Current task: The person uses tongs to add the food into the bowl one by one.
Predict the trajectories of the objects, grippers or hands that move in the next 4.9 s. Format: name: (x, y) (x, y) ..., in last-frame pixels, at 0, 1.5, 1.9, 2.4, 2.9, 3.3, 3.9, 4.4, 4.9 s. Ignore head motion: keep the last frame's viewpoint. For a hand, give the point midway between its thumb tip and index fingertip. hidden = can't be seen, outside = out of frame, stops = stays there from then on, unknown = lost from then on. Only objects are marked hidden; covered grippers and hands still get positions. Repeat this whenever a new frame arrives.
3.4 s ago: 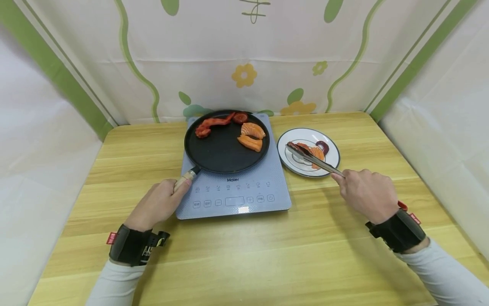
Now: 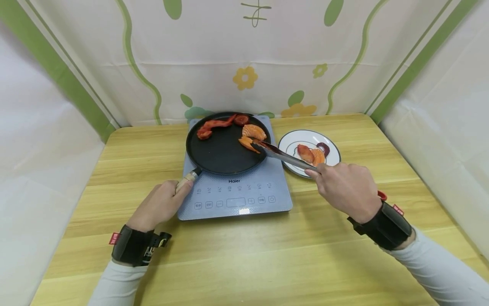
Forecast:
metal tongs with red handle: (300, 163) (283, 165) (283, 164) (283, 167) (290, 169) (287, 166) (291, 165) (301, 160) (319, 156)
red-brown chicken wing: (261, 146) (249, 151) (249, 152) (249, 156) stops
right hand: (321, 179) (301, 177) (300, 177) (301, 180) (310, 181) (307, 179) (311, 179) (321, 174) (339, 173)

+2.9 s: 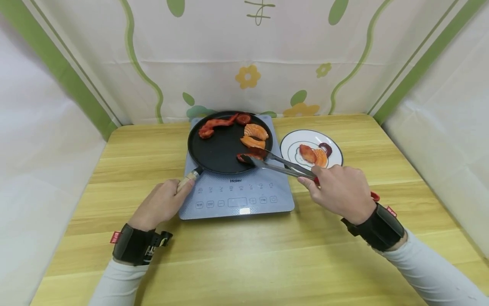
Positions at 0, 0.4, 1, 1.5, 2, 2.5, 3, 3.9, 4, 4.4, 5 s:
metal tongs with red handle: (292, 169) (289, 166) (293, 166) (303, 160) (322, 157) (333, 156) (345, 156) (363, 160) (363, 162) stops
right hand: (312, 182) (310, 180) (313, 180) (323, 175) (342, 174) (354, 175) (365, 176) (382, 183) (382, 184) (376, 187) (375, 188)

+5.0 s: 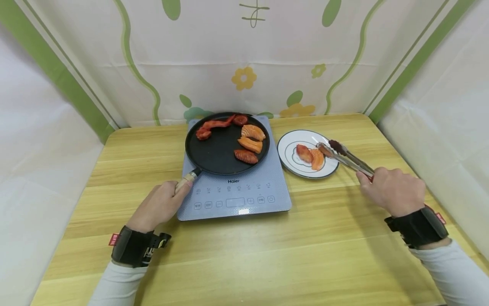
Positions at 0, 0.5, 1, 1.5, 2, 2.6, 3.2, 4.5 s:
metal tongs with red handle: (358, 164) (352, 165) (349, 160) (348, 162) (348, 163) (348, 161) (347, 159) (329, 150)
purple octopus tentacle: (322, 147) (322, 147) (322, 147) (318, 144) (317, 144) (316, 142) (310, 138) (288, 128)
right hand: (371, 186) (366, 186) (364, 180) (363, 181) (363, 181) (366, 179) (363, 177) (349, 168)

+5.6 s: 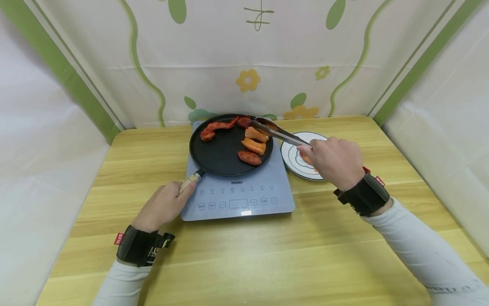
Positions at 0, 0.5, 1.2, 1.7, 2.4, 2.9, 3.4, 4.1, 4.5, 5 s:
metal tongs with red handle: (292, 139) (269, 139) (263, 139) (264, 140) (271, 140) (306, 143) (342, 157) (339, 164) (336, 161) (334, 164)
purple octopus tentacle: (255, 122) (233, 128) (229, 132) stops
right hand: (313, 156) (289, 151) (280, 151) (279, 151) (291, 153) (326, 160) (362, 175) (358, 179) (357, 175) (354, 176)

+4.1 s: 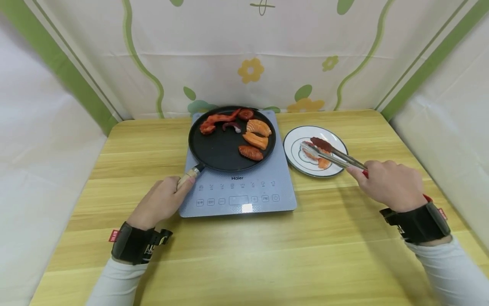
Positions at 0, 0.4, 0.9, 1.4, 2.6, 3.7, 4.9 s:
metal tongs with red handle: (346, 162) (343, 159) (341, 162) (339, 163) stops

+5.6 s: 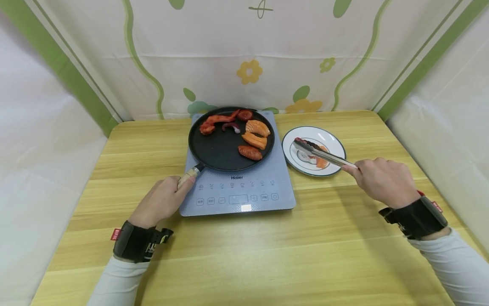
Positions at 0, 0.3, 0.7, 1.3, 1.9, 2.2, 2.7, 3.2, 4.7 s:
metal tongs with red handle: (337, 161) (336, 159) (336, 157) (334, 154) (330, 151) (326, 150) (321, 149) (311, 148) (274, 145)
red-brown chicken wing: (303, 144) (301, 142) (300, 140) (297, 137) (290, 134) (287, 133) (281, 133) (272, 133) (234, 132)
right hand: (359, 176) (360, 175) (359, 173) (358, 171) (353, 167) (350, 165) (346, 164) (336, 163) (294, 156)

